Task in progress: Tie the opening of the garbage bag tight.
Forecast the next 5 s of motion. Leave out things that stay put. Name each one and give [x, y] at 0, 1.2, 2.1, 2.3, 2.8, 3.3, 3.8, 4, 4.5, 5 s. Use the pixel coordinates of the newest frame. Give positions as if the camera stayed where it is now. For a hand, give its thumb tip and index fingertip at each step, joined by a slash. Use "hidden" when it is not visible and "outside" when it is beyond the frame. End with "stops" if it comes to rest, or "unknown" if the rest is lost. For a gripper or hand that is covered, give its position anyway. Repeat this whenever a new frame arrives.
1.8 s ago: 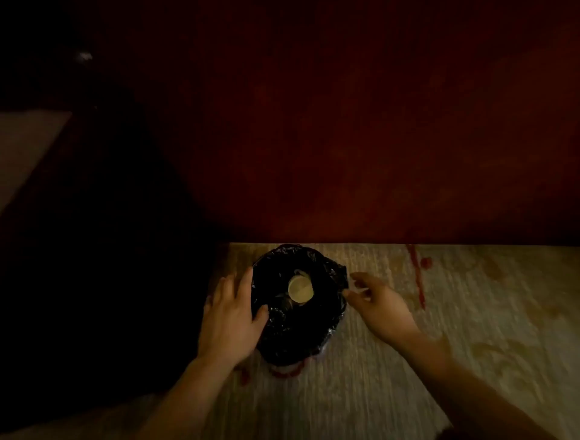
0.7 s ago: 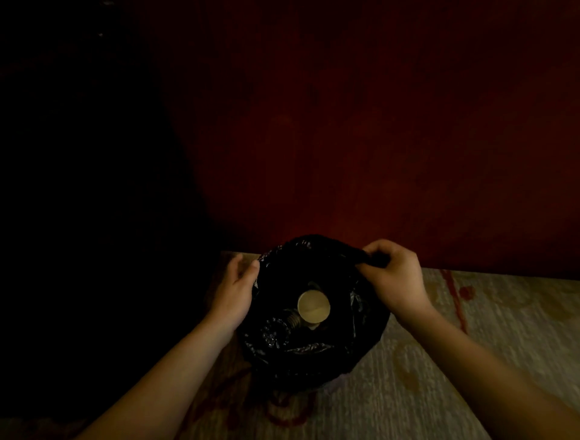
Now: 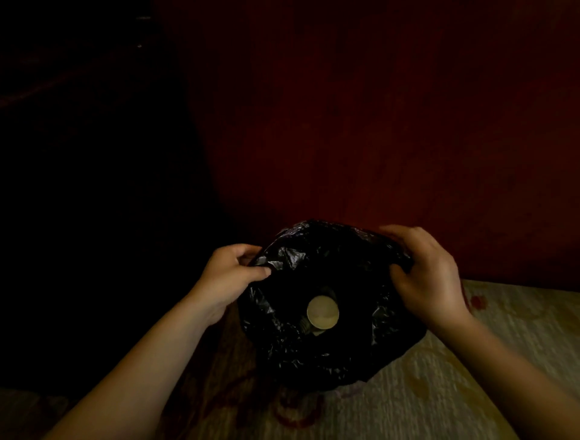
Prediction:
black drawstring garbage bag with paper cup: [328, 307] [318, 309] [307, 305] [313, 306] [308, 297] [314, 294] [316, 281] [325, 282] [333, 320] [329, 341]
left hand: [269, 270]/[269, 257] [308, 367]/[271, 354] [269, 367]/[258, 350] [263, 376]/[243, 348] [204, 327]/[197, 314] [212, 302]/[209, 286] [179, 249]/[178, 237] [162, 217]/[161, 209] [288, 229]/[289, 214] [315, 272]/[320, 269]
right hand: [397, 262]/[383, 228] [414, 277]/[418, 255] [359, 289]/[365, 279] [356, 281]/[378, 288] [362, 278]/[367, 263] [339, 247]/[375, 228] [403, 207]/[399, 216] [407, 188]/[398, 194] [357, 241]/[352, 239] [363, 281]/[357, 286]

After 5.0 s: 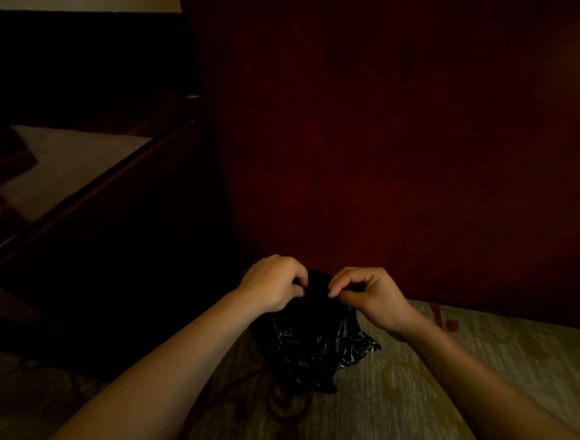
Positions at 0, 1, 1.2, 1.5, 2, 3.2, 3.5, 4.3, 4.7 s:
black drawstring garbage bag with paper cup: [311, 334] [314, 310] [310, 303] [307, 291] [308, 298] [313, 296] [308, 300] [306, 309] [302, 310]
left hand: [305, 286]/[308, 284] [288, 255]/[288, 249] [249, 233]/[253, 223] [200, 236]/[202, 224] [222, 209]/[227, 205] [253, 178]/[253, 174] [263, 187]/[265, 184] [296, 213]/[306, 226] [292, 213]/[297, 233]
right hand: [337, 294]/[331, 296] [311, 248]/[314, 254] [332, 227]/[339, 239] [395, 216]/[398, 229] [396, 195]/[398, 205] [362, 164]/[364, 172] [343, 182]/[346, 187] [304, 205]/[302, 211] [308, 223]/[306, 226]

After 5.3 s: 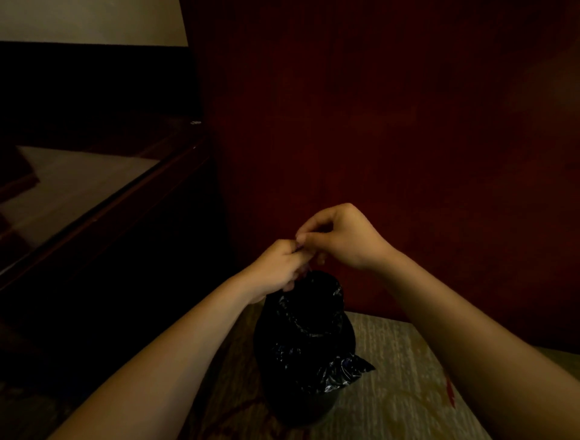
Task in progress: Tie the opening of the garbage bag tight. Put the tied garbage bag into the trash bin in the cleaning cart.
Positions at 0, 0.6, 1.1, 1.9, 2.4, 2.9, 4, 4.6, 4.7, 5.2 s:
black drawstring garbage bag with paper cup: [306, 337] [306, 338] [303, 335] [294, 332] [297, 331] [296, 343] [299, 338] [327, 248] [355, 198] hidden
left hand: [314, 244]/[318, 265] [299, 238]/[306, 258] [295, 277]/[299, 271] [287, 260]/[285, 254] [274, 260]/[272, 260] [239, 297]/[238, 302] [297, 308]/[296, 296] [327, 174]/[331, 172] [357, 115]/[360, 115] unknown
right hand: [299, 236]/[300, 238] [301, 249]/[302, 250] [308, 247]/[303, 252] [288, 254]/[288, 249] [307, 245]/[306, 245] [363, 274]/[365, 273] [301, 297]/[306, 300] [345, 174]/[347, 179] [379, 114]/[384, 118] unknown

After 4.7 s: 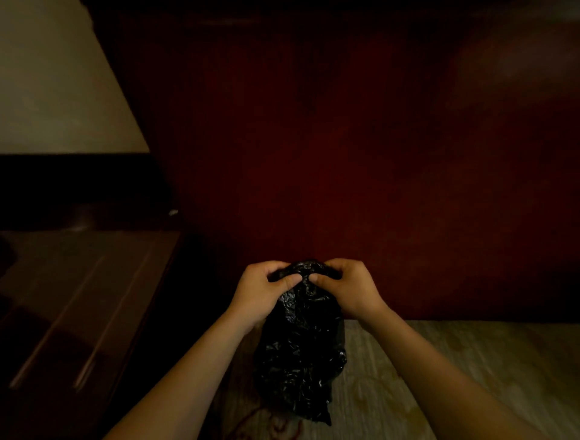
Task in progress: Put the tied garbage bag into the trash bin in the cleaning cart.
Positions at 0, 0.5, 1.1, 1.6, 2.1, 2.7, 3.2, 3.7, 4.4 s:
black drawstring garbage bag with paper cup: [302, 342] [442, 318] outside hidden hidden hidden hidden hidden hidden
left hand: [298, 276]/[300, 272] [545, 142]/[544, 141] unknown
right hand: [311, 274]/[314, 279] [573, 150]/[572, 161] unknown

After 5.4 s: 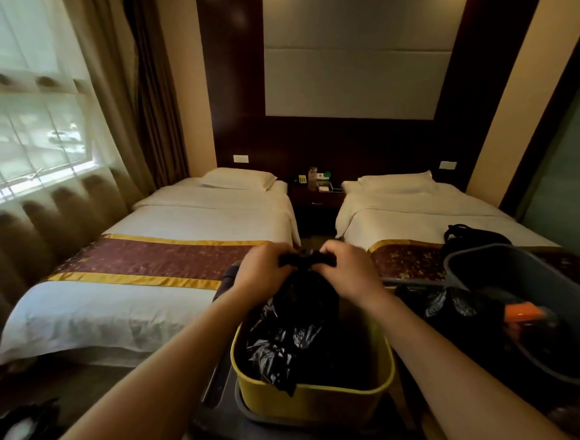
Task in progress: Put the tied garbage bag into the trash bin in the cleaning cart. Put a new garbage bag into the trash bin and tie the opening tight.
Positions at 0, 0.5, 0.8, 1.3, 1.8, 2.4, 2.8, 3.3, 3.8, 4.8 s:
black drawstring garbage bag with paper cup: [292, 327] [303, 371] [301, 372] [279, 362] [279, 362] hidden hidden hidden hidden hidden
left hand: [293, 266]/[300, 255] [291, 363]/[298, 360] [295, 350]/[301, 334] [263, 331]/[252, 295] [142, 371]/[117, 332] outside outside outside outside outside
right hand: [312, 261]/[319, 263] [335, 362]/[314, 358] [330, 367]/[316, 365] [281, 329]/[276, 303] [165, 346]/[166, 315] outside outside outside outside [26, 400]/[31, 396]

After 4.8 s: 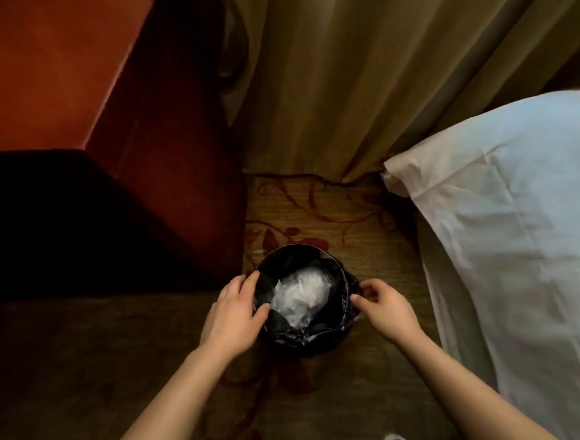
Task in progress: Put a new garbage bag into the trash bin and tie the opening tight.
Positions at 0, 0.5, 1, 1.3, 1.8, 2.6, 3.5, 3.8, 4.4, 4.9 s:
left hand: [268, 299]/[254, 265] [265, 272]/[258, 252] [260, 261]/[263, 249] [268, 263]/[253, 239] [258, 265]/[262, 265] [242, 277]/[245, 275] [217, 252]/[222, 250] [204, 233]/[207, 238] [168, 250]/[175, 252] [221, 240]/[227, 245]
right hand: [348, 294]/[358, 285] [337, 250]/[341, 247] [345, 243]/[347, 247] [341, 254]/[334, 251] [346, 262]/[356, 268] [382, 256]/[385, 243] [389, 226]/[389, 224] [404, 215]/[403, 213] [414, 214]/[415, 210] [383, 214]/[381, 209]

